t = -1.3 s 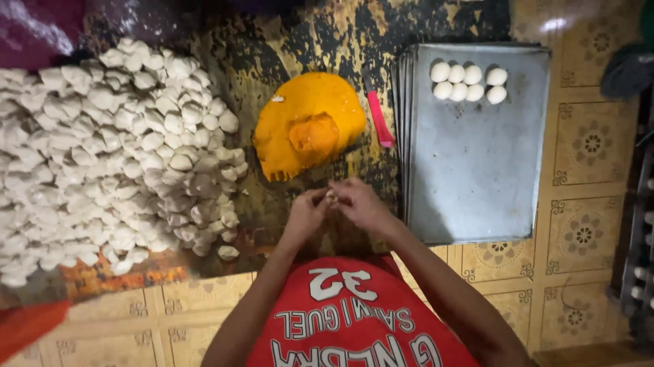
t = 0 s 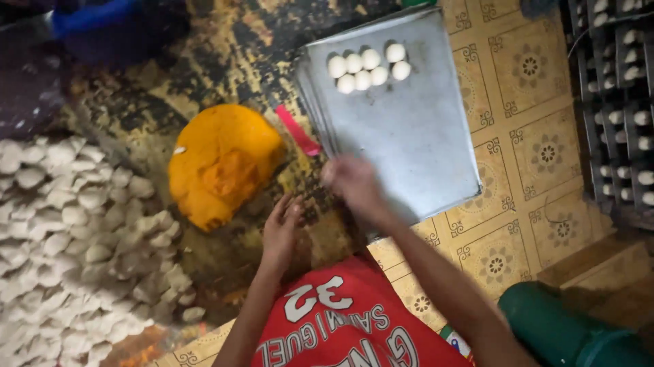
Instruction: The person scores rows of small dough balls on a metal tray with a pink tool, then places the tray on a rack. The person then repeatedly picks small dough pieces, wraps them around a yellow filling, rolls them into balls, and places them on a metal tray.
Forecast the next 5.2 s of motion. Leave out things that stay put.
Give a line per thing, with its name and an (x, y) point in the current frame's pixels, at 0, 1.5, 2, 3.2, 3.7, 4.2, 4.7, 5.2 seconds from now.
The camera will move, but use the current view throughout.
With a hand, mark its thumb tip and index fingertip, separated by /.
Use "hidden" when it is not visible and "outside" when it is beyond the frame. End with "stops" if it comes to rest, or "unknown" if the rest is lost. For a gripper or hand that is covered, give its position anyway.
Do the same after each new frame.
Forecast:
small white dough ball: hidden (263, 263) (267, 209) (284, 228) (282, 223) (301, 217) (412, 69) (411, 69)
left hand: (296, 210)/(288, 196) (264, 267)/(263, 262) (267, 215)/(266, 207) (283, 234)/(283, 224) (286, 238)/(270, 216) (296, 218)/(292, 212) (301, 214)/(298, 201) (134, 233)/(125, 226)
right hand: (328, 173)/(327, 164) (274, 158)/(267, 148) (284, 227)/(266, 216) (286, 234)/(284, 233) (285, 229)/(285, 220) (301, 220)/(297, 208) (413, 66)/(409, 61) (316, 179)/(318, 175)

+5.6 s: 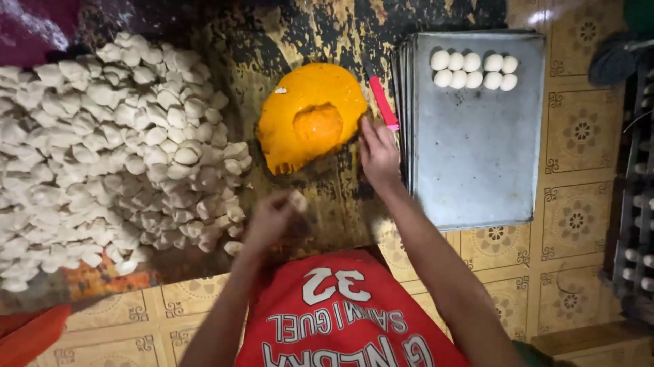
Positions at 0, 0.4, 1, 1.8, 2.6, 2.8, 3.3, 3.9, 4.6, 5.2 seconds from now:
small white dough ball: (297, 201) (323, 205) (338, 182) (339, 188) (348, 190) (344, 185) (421, 134) (522, 68) stops
small white dough ball: hidden hidden hidden hidden hidden hidden hidden hidden (306, 222) (331, 171)
left hand: (300, 206)/(300, 198) (332, 209)/(327, 202) (345, 188)/(341, 176) (345, 186)/(343, 176) (353, 205)/(354, 182) (349, 191)/(347, 171) (397, 167)/(389, 154) (275, 174)/(270, 163) (311, 232)/(310, 215) (337, 180)/(333, 171)
right hand: (359, 137)/(359, 121) (352, 140)/(355, 139) (344, 186)/(344, 174) (348, 192)/(343, 183) (350, 198)/(350, 190) (350, 187)/(351, 185) (431, 147)/(432, 138) (535, 78)/(530, 78) (342, 145)/(343, 135) (348, 176)/(345, 169)

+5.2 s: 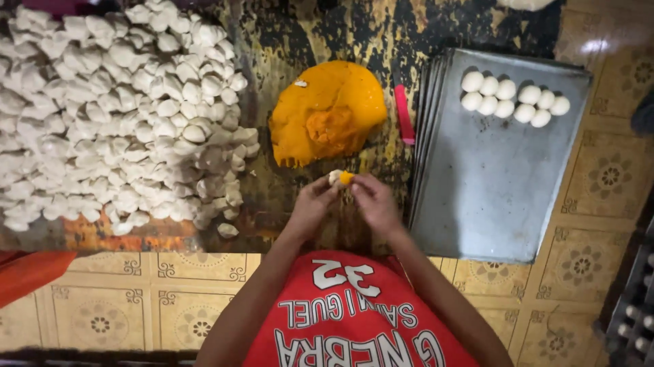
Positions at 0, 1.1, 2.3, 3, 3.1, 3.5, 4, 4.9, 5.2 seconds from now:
small white dough ball: (335, 178) (341, 191) (353, 199) (569, 126) (563, 122) (553, 125) stops
bit of yellow filling: hidden hidden hidden hidden hidden hidden hidden (326, 187) (310, 192)
left hand: (341, 188)/(339, 177) (340, 200)/(344, 186) (349, 197)/(351, 176) (418, 188)/(416, 174) (396, 191)/(394, 177) (274, 153)/(275, 144) (243, 101)/(242, 97) (319, 196)/(318, 187) (313, 191)/(311, 184)
right hand: (353, 186)/(351, 178) (344, 196)/(344, 189) (370, 199)/(370, 185) (578, 123)/(579, 124) (570, 115)/(570, 119) (502, 173)/(494, 173) (327, 200)/(328, 192) (328, 190)/(329, 187) (316, 214)/(311, 202)

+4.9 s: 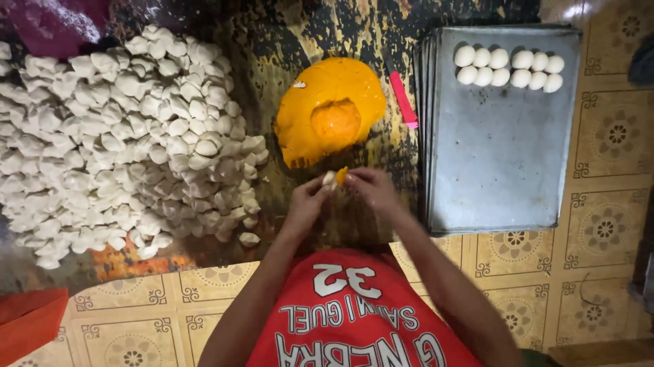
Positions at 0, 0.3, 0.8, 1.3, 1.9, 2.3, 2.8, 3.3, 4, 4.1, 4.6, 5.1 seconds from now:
small white dough ball: (329, 180) (326, 184) (328, 189) (338, 192) (343, 197) (350, 198) (471, 119) (464, 120) stops
small white dough ball: hidden hidden hidden hidden hidden hidden hidden hidden (280, 183) (299, 200) (312, 178) (327, 192)
bit of yellow filling: (341, 175) (325, 184) hidden hidden hidden hidden hidden hidden hidden hidden hidden hidden
left hand: (334, 186)/(332, 178) (328, 183)/(325, 177) (325, 202)/(329, 186) (339, 201)/(341, 193) (344, 207)/(344, 185) (345, 196)/(340, 175) (366, 193)/(366, 181) (251, 159)/(246, 153) (288, 198)/(285, 186) (307, 209)/(303, 195) (311, 179)/(309, 175) (325, 197)/(327, 182)
right hand: (343, 178)/(344, 175) (335, 204)/(328, 193) (323, 203)/(325, 192) (349, 210)/(341, 195) (344, 202)/(345, 196) (359, 202)/(361, 183) (469, 118)/(479, 108) (361, 188)/(362, 181) (336, 155)/(336, 148) (330, 156)/(336, 154) (323, 207)/(314, 185) (327, 197)/(329, 184)

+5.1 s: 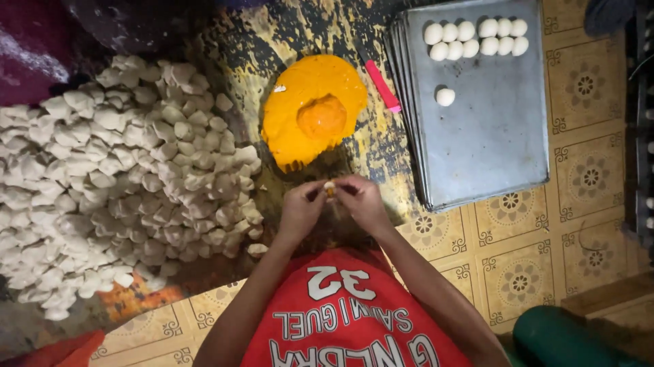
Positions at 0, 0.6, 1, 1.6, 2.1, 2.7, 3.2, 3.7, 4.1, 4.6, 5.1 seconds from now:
small white dough ball: (330, 190) (344, 195) (344, 189) (358, 189) (449, 109) stops
small white dough ball: hidden hidden hidden hidden hidden hidden (288, 207) (282, 197) (291, 185) (319, 194) (343, 187)
bit of yellow filling: hidden hidden hidden hidden hidden hidden hidden (298, 206) (293, 182) (322, 196) hidden
left hand: (329, 195)/(328, 180) (347, 194)/(347, 189) (350, 207)/(353, 184) (358, 185)/(350, 171) (353, 191)/(352, 179) (199, 188)/(191, 178) (294, 208)/(287, 198) (282, 195)/(277, 194) (294, 192)/(291, 184) (322, 198)/(320, 189) (347, 192)/(344, 179)
right hand: (332, 194)/(330, 182) (358, 202)/(348, 192) (352, 197)/(351, 190) (364, 195)/(366, 178) (446, 108)/(456, 99) (336, 191)/(336, 182) (315, 160)/(319, 156) (301, 209)/(298, 202) (305, 213)/(296, 195) (329, 209)/(325, 193) (351, 193)/(346, 180)

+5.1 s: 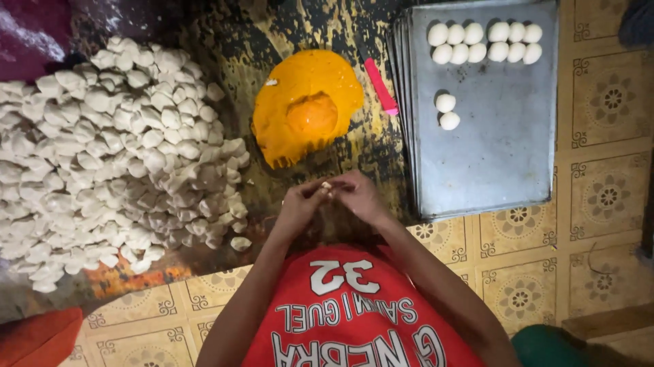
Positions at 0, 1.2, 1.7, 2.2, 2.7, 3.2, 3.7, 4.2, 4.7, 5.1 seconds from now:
small white dough ball: (327, 188) (329, 190) (450, 128) (461, 101) stops
small white dough ball: (289, 204) (289, 204) (289, 204) (293, 208) (292, 207) (321, 168) (318, 188) (316, 189) (336, 193) (336, 192)
left hand: (329, 193)/(328, 179) (326, 192)/(324, 170) (362, 179)/(359, 164) (297, 215)/(291, 200) (297, 212)/(295, 201) (325, 175)/(322, 168) (320, 198)/(319, 181) (315, 195)/(318, 182) (334, 197)/(337, 189) (335, 206)/(334, 179)
right hand: (333, 194)/(330, 180) (334, 188)/(334, 183) (448, 132)/(453, 124) (430, 126)/(428, 120) (315, 136)/(321, 126) (325, 173)/(325, 166) (319, 197)/(317, 188) (322, 197)/(317, 186) (337, 193)/(336, 188) (335, 196)/(336, 188)

